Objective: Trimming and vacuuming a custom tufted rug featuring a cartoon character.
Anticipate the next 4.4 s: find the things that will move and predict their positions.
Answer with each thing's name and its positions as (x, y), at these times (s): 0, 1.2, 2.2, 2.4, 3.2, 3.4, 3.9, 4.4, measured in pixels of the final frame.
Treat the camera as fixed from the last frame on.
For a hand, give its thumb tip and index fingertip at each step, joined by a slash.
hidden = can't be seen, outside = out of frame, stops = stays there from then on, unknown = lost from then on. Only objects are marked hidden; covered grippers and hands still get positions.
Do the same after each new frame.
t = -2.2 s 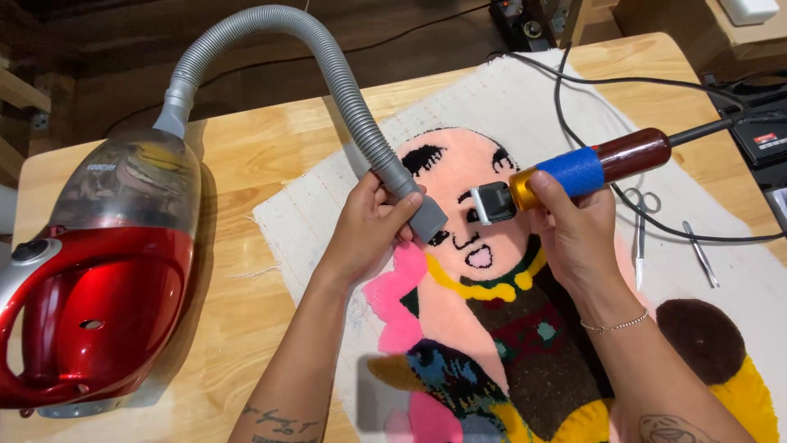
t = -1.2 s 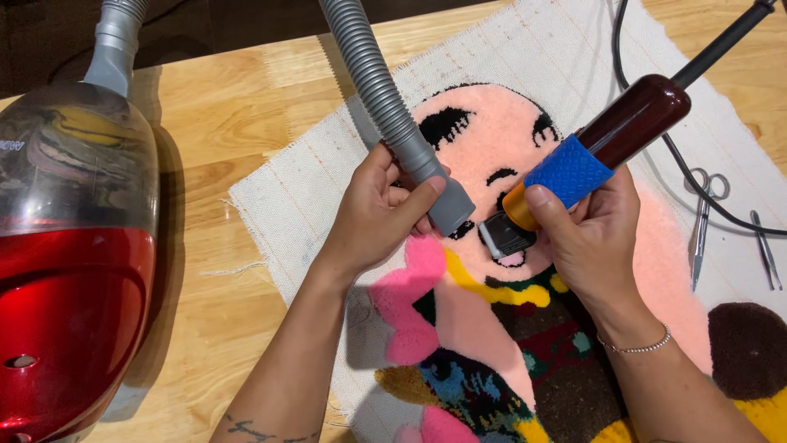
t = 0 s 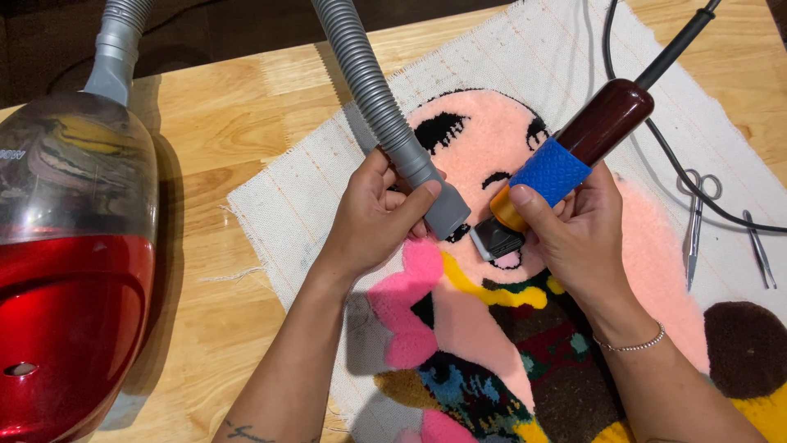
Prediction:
maroon electric trimmer with blue grip: (563, 162) (556, 162) (554, 161) (552, 161) (557, 159) (559, 159) (549, 165) (546, 169)
right hand: (517, 187)/(541, 159) (514, 185)/(534, 152) (513, 181)/(534, 154) (512, 183)/(532, 150) (517, 182)/(534, 158) (516, 182)/(537, 156) (506, 190)/(530, 164) (504, 193)/(524, 168)

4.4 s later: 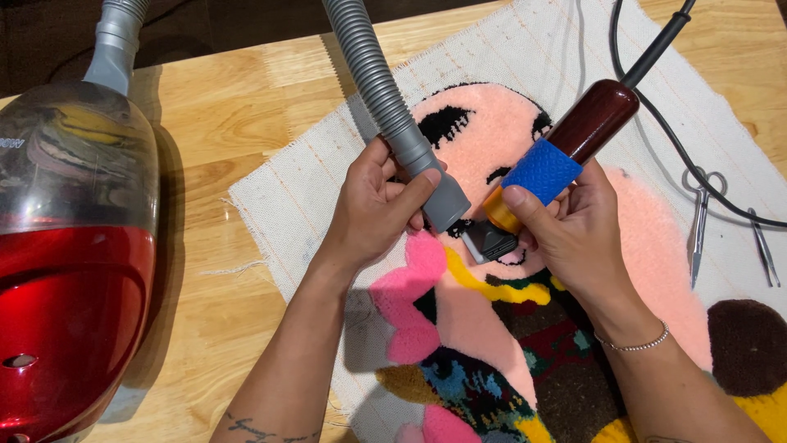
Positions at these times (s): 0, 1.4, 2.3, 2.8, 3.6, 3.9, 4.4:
grey ribbed vacuum hose: (374, 80) (381, 80) (388, 74) stops
maroon electric trimmer with blue grip: (552, 164) (589, 173) (578, 193) (573, 198) (582, 200) (579, 202) (574, 211)
right hand: (508, 189)/(530, 162) (545, 190)/(566, 177) (520, 201)/(547, 196) (518, 206)/(541, 203) (533, 212)/(567, 193) (528, 214)/(565, 195) (523, 218)/(556, 204)

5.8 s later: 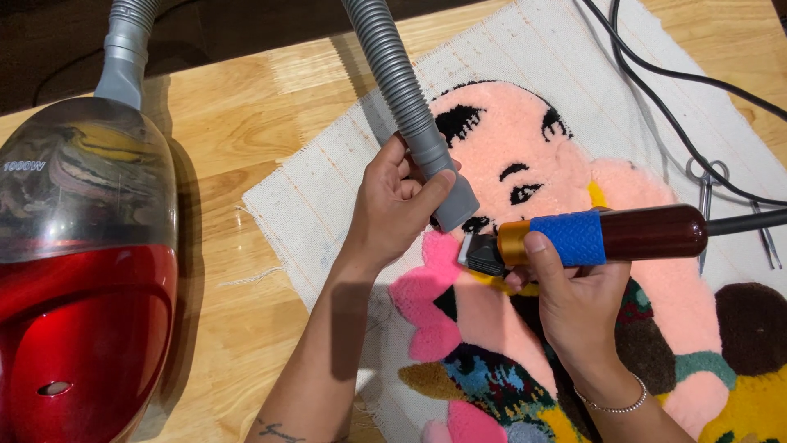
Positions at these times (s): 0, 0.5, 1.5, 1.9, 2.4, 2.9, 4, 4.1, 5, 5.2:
grey ribbed vacuum hose: (397, 81) (397, 82) (398, 82) (411, 91) (419, 90) (407, 89) (392, 84) stops
maroon electric trimmer with blue grip: (584, 237) (592, 249) (579, 249) (636, 244) (686, 230) (696, 200) (588, 151) (586, 150) (583, 150) (580, 150)
left hand: (450, 174)/(443, 145) (449, 175)/(444, 145) (451, 174)/(444, 144) (469, 196)/(459, 168) (474, 205)/(464, 166) (473, 196)/(461, 163) (454, 180)/(443, 151) stops
right hand: (535, 235)/(549, 234) (540, 240)/(568, 234) (529, 240)/(564, 229) (586, 236)/(612, 230) (634, 222)/(648, 231) (647, 196)/(666, 193) (538, 169)/(576, 131) (537, 167)/(573, 133) (538, 164)/(571, 131) (531, 164)/(565, 130)

